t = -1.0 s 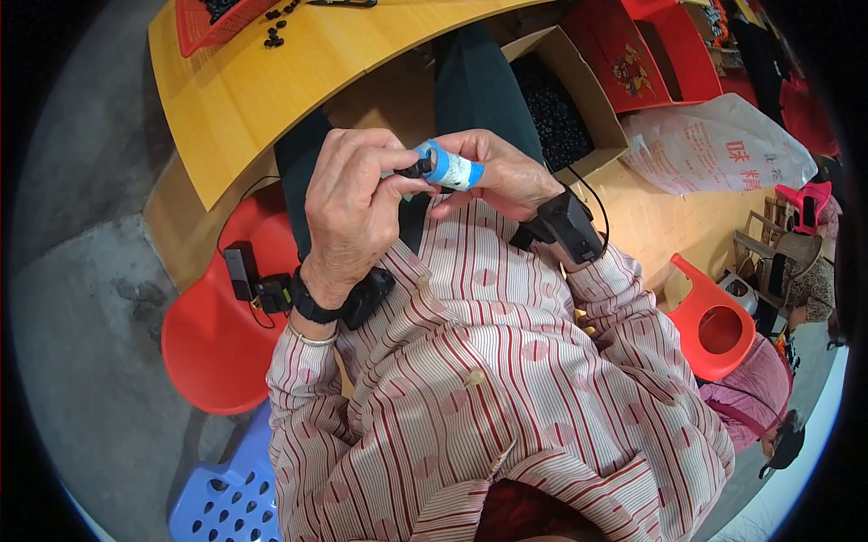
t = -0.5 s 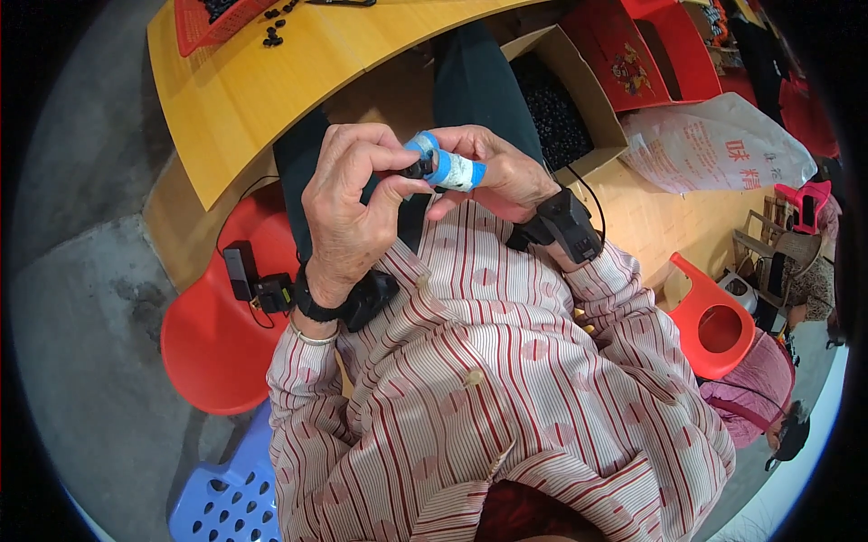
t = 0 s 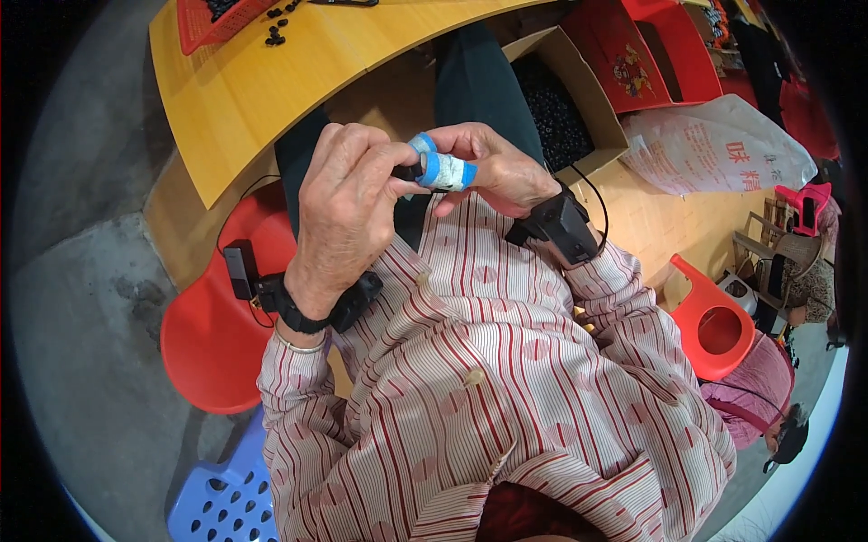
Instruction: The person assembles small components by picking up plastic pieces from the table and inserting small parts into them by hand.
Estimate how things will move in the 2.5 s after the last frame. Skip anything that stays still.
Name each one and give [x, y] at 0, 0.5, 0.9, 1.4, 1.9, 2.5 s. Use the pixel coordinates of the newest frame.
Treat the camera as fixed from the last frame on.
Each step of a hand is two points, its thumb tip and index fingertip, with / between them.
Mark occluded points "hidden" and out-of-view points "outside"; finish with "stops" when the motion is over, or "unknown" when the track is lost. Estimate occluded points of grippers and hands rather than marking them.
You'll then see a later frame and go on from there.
small black plastic piece: [408, 172] [404, 169] [419, 149] [414, 142] stops
left hand: [399, 183]/[405, 157] [406, 182]/[401, 156] [423, 164]/[421, 137] [428, 156]/[425, 132] [388, 149]/[397, 126] [404, 146]/[407, 134]
right hand: [430, 179]/[403, 160] [435, 171]/[410, 168] [442, 146]/[421, 153] [452, 138]/[415, 141] [415, 140]/[402, 143] [425, 139]/[412, 137]

